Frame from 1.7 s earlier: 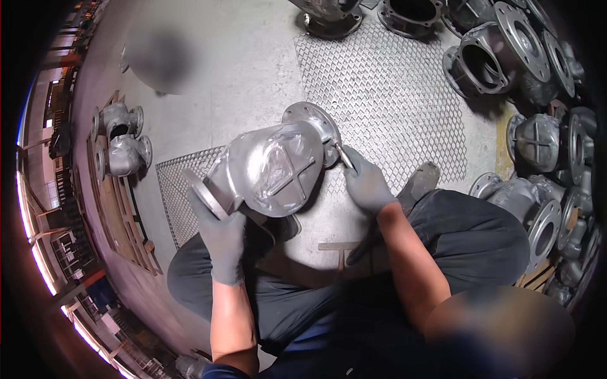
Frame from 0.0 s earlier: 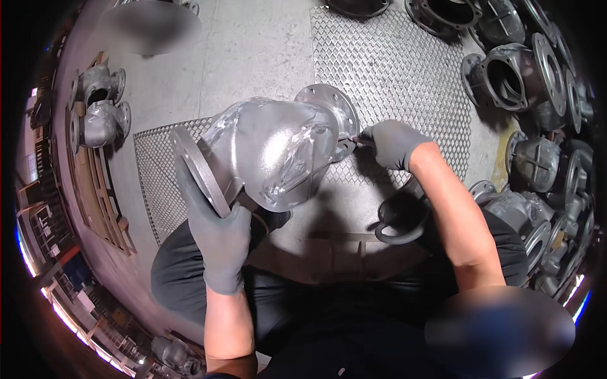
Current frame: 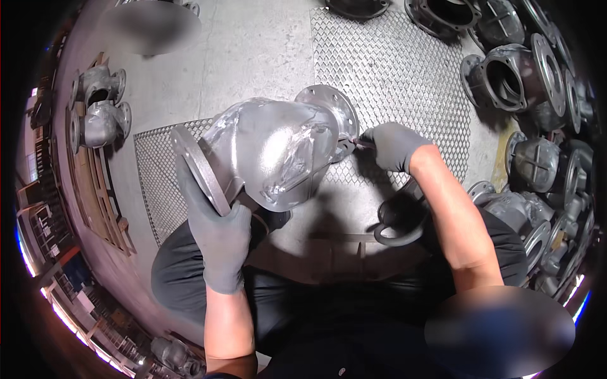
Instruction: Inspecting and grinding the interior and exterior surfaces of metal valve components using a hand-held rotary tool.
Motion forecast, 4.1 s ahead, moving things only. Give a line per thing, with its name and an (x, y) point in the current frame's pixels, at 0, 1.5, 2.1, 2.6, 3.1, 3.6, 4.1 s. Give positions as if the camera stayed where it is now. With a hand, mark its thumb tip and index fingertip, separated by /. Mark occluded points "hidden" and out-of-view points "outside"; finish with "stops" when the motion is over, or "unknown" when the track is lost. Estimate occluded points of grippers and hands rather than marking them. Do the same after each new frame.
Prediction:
gray flanged metal valve body: (270, 152) (270, 141) (271, 140) (271, 140) (269, 138) (268, 139) (268, 132)
pen-style rotary grinder with hose: (363, 142) (353, 139) (349, 150) (348, 150) (332, 135) (328, 136) (357, 148)
left hand: (229, 205)/(181, 154) (211, 178)/(174, 135) (213, 175)/(182, 130) (212, 174)/(177, 132) (212, 175)/(174, 140) (214, 172)/(176, 138) (212, 159)/(178, 136)
right hand: (382, 153)/(371, 149) (367, 141)/(348, 136) (370, 154)/(355, 152) (364, 154)/(353, 148) (336, 151)/(333, 126) (337, 152)/(333, 126) (362, 157)/(357, 133)

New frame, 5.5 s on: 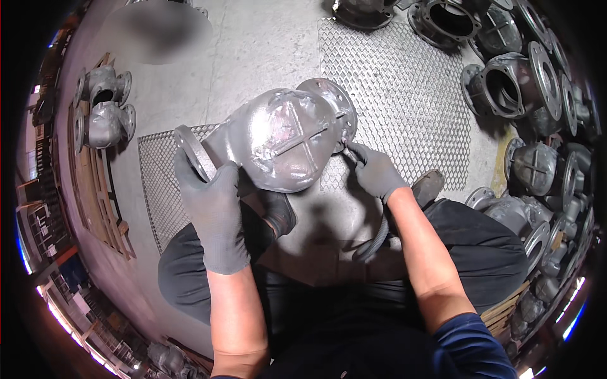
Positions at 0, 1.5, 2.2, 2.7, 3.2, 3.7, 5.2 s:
gray flanged metal valve body: (275, 139) (314, 186) (315, 189) (309, 190) (313, 184) (309, 179) (313, 171)
pen-style rotary grinder with hose: (352, 155) (390, 161) (392, 183) (389, 181) (386, 183) (359, 189) (382, 179)
left hand: (225, 166)/(190, 147) (290, 249)/(268, 211) (268, 232)/(265, 192) (262, 228)/(258, 189) (258, 222)/(249, 181) (246, 219)/(237, 171) (263, 202)/(250, 151)
right hand: (360, 159)/(349, 139) (380, 166)/(378, 172) (402, 195)/(383, 181) (405, 186)/(380, 183) (385, 194)/(384, 177) (365, 201)/(362, 183) (394, 191)/(389, 182)

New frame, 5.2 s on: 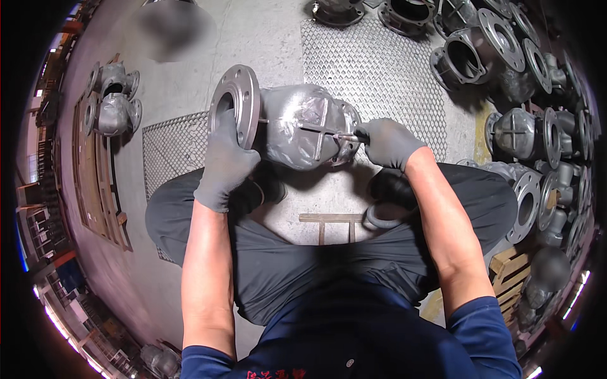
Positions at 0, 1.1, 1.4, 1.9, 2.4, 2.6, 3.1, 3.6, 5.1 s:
gray flanged metal valve body: (289, 125) (288, 114) (288, 115) (286, 113) stops
pen-style rotary grinder with hose: (355, 138) (328, 130) (331, 129) (337, 131) (337, 124) (336, 124) (329, 127) (328, 126) (332, 134)
left hand: (247, 150)/(239, 109) (246, 137)/(236, 116) (243, 135)/(233, 111) (244, 134)/(233, 112) (245, 131)/(237, 113) (248, 130)/(238, 116) (256, 132)/(243, 114) (260, 131)/(248, 116) (257, 116)/(238, 114)
right hand: (367, 148)/(362, 142) (336, 143)/(329, 121) (340, 142)/(332, 121) (340, 142)/(335, 117) (336, 133)/(339, 113) (336, 134)/(338, 114) (338, 138)/(331, 114) (336, 138)/(330, 113) (333, 144)/(330, 119)

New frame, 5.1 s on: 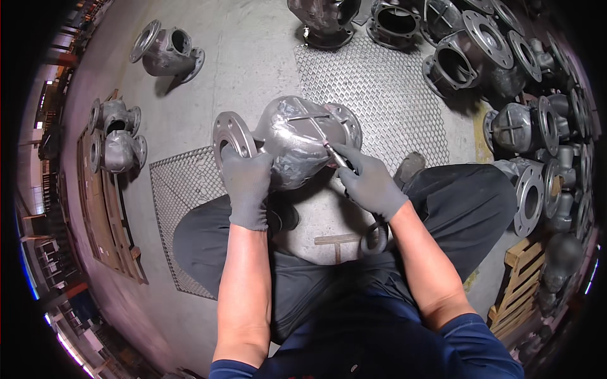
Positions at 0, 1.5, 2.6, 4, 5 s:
pen-style rotary grinder with hose: (339, 160) (337, 159) (320, 157) (344, 156) (334, 157)
left hand: (265, 150)/(246, 149) (271, 152)/(247, 152) (282, 152)/(256, 153) stops
right hand: (342, 170)/(336, 146) (339, 171)/(334, 145) (321, 172)/(318, 141) (342, 168)/(343, 147) (333, 171)/(332, 151)

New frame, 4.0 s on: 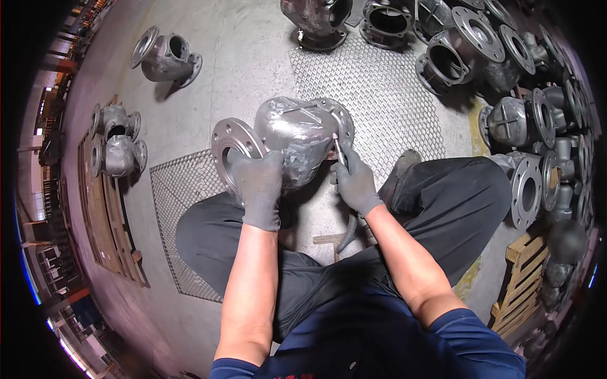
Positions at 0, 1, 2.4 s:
pen-style rotary grinder with hose: (340, 154) (330, 156) (323, 140)
right hand: (338, 166)/(339, 146) (329, 169)/(328, 150) (341, 145)/(318, 134)

